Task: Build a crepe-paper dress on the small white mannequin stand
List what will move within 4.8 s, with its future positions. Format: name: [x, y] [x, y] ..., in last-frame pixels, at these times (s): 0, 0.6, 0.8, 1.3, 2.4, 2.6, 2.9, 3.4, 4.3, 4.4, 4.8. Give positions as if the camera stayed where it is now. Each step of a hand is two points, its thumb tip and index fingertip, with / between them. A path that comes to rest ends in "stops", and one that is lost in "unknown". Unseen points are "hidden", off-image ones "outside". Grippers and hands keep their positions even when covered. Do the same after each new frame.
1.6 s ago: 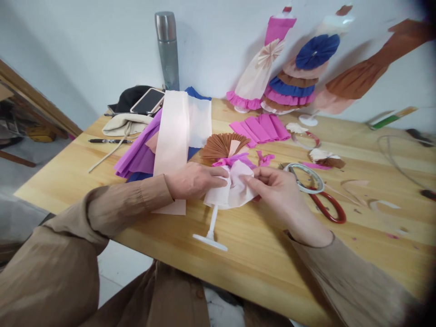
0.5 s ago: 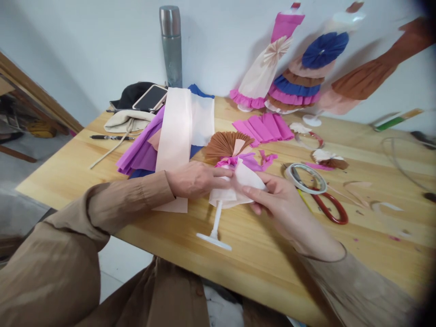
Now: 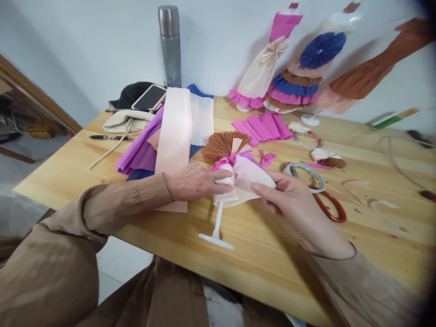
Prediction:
right hand: [245, 185]/[248, 186] [229, 197]/[221, 179] [244, 188]/[232, 178] [245, 182]/[225, 171] [243, 179]/[228, 171] [244, 180]/[230, 171] [245, 180]/[230, 170] [244, 182]/[233, 166] [244, 179]/[232, 164] [245, 180]/[233, 164] [242, 184]/[225, 170]

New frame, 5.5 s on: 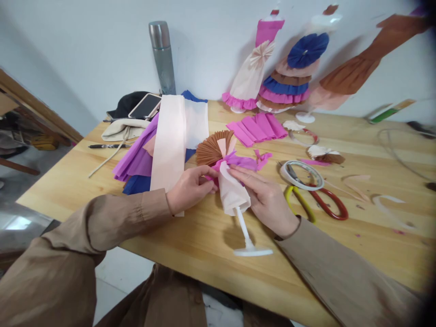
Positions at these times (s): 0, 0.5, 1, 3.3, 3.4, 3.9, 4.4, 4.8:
scissors with red and yellow handles: [305, 193] [305, 193] [305, 193] [337, 259] [336, 256] [310, 252] [291, 230] [303, 230]
left hand: [214, 186]/[219, 180] [217, 171]/[227, 173] unknown
right hand: [239, 185]/[225, 170] [241, 191]/[224, 174] [268, 184]/[251, 176] [385, 297]/[298, 250] [378, 294]/[298, 251] [327, 244]/[310, 277] [299, 220]/[275, 241] [309, 240]/[286, 238]

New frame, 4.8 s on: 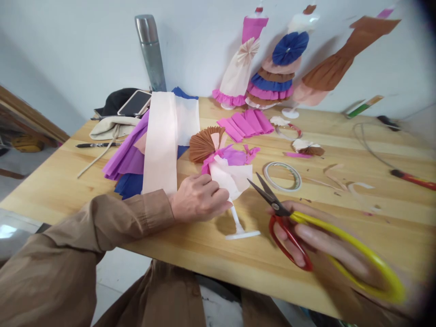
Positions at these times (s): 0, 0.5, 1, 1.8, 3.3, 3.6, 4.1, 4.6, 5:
scissors with red and yellow handles: [285, 215] [272, 204] [261, 197] [286, 201] stops
left hand: [233, 201]/[213, 202] [219, 197]/[214, 202] [225, 195]/[218, 194] [220, 194]/[218, 198] [226, 199]/[219, 203] [219, 176]/[202, 191] [223, 179]/[202, 189] [214, 181]/[205, 188] [216, 177]/[202, 185]
right hand: [290, 224]/[272, 225] [267, 211]/[266, 195] [256, 197]/[257, 187] [241, 188]/[231, 174] [238, 193]/[223, 185] [233, 181]/[223, 169] [221, 183]/[220, 167] [232, 178]/[223, 170] [254, 189]/[248, 186]

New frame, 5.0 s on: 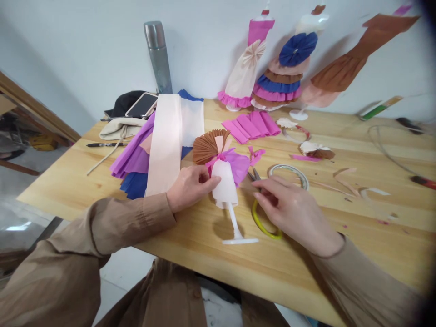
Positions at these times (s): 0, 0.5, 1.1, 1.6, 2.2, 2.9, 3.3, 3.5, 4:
small white mannequin stand with crepe-paper dress and brown fan: [221, 176] [223, 177] [222, 177] [222, 176] [226, 168] [224, 169] [222, 168] [219, 167] [218, 167]
scissors with red and yellow handles: [263, 199] [266, 201] [280, 199] [250, 240] [260, 232] [273, 223] [263, 219] [254, 212] [252, 209]
left hand: [218, 178]/[204, 186] [219, 182]/[209, 192] [219, 184]/[212, 196] [221, 185]/[215, 197] [229, 178]/[227, 190] [230, 181]/[226, 192] [229, 181]/[226, 192] [227, 179]/[226, 190] [226, 179]/[225, 188]
right hand: [258, 191]/[252, 188] [266, 205]/[267, 188] [279, 205]/[278, 193] [257, 241]/[236, 218] unknown

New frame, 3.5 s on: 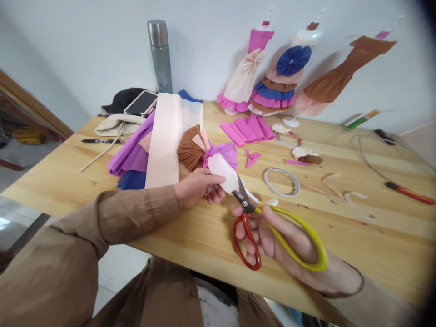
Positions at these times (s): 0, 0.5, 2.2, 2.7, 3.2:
small white mannequin stand with crepe-paper dress and brown fan: [219, 168] [218, 168] [218, 168] [223, 164] [226, 163]
scissors with red and yellow handles: [253, 212] [251, 209] hidden [310, 199] [300, 188]
left hand: [226, 180]/[225, 190] [224, 180]/[224, 189] [224, 181]/[221, 191] [233, 185]/[223, 194] [238, 193]/[231, 202]

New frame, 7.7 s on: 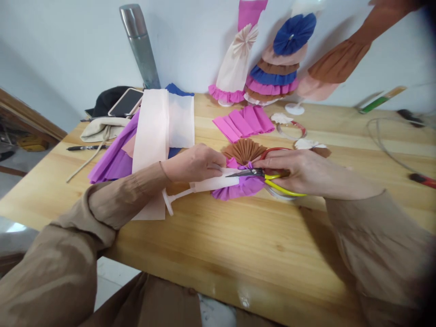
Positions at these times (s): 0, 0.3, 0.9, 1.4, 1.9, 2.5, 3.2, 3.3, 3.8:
scissors with red and yellow handles: [265, 174] [265, 175] [267, 175] [262, 177] [260, 178] [259, 178] [257, 179] stops
left hand: [217, 170]/[215, 176] [216, 169]/[217, 177] [219, 170]/[219, 174] [221, 172]/[218, 177] [222, 172]/[218, 177] [225, 172]/[218, 178] stops
right hand: [268, 171]/[249, 169] [270, 171]/[251, 172] [272, 175]/[251, 170] [271, 178]/[250, 175] [265, 178]/[246, 175] [265, 176]/[243, 173] [264, 180]/[246, 179] stops

